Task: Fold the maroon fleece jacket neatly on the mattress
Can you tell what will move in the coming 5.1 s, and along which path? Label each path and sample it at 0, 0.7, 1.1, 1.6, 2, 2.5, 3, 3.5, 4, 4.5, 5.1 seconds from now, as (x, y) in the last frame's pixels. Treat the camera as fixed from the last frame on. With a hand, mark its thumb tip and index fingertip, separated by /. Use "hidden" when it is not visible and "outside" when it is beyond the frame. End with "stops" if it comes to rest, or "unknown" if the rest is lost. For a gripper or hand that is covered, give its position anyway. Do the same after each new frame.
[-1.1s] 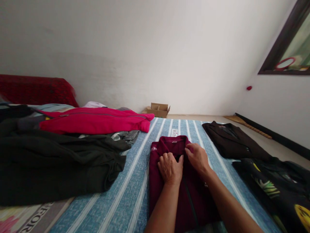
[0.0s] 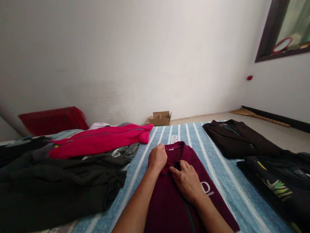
maroon fleece jacket: (180, 191) (180, 187) (180, 187) (179, 186) (182, 191) (183, 190) (184, 188) (184, 186) (185, 187) (178, 189) (176, 195)
right hand: (174, 172)/(170, 167) (175, 172)/(170, 165) (175, 170)/(170, 164) (174, 169)/(170, 164) (175, 171)/(171, 165) (175, 172)/(172, 166) (178, 172)/(176, 168) (218, 177)/(214, 173) (209, 185)/(211, 190) unknown

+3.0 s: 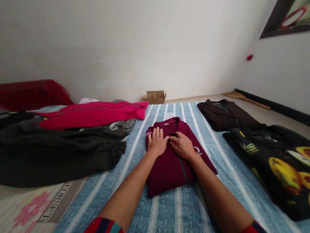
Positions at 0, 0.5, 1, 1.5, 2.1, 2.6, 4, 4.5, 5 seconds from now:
maroon fleece jacket: (175, 153) (175, 151) (176, 151) (170, 153) (169, 157) (169, 156) (168, 160) (166, 157) (166, 157)
left hand: (167, 137)/(161, 129) (159, 140)/(158, 134) (152, 162)/(149, 167) (148, 159)/(146, 157) (144, 163)/(142, 163) (143, 163)/(140, 160) (165, 167)/(160, 155) (184, 171)/(171, 154) (182, 168)/(171, 153)
right hand: (171, 141)/(169, 138) (204, 143)/(201, 141) (196, 149)/(197, 153) unknown

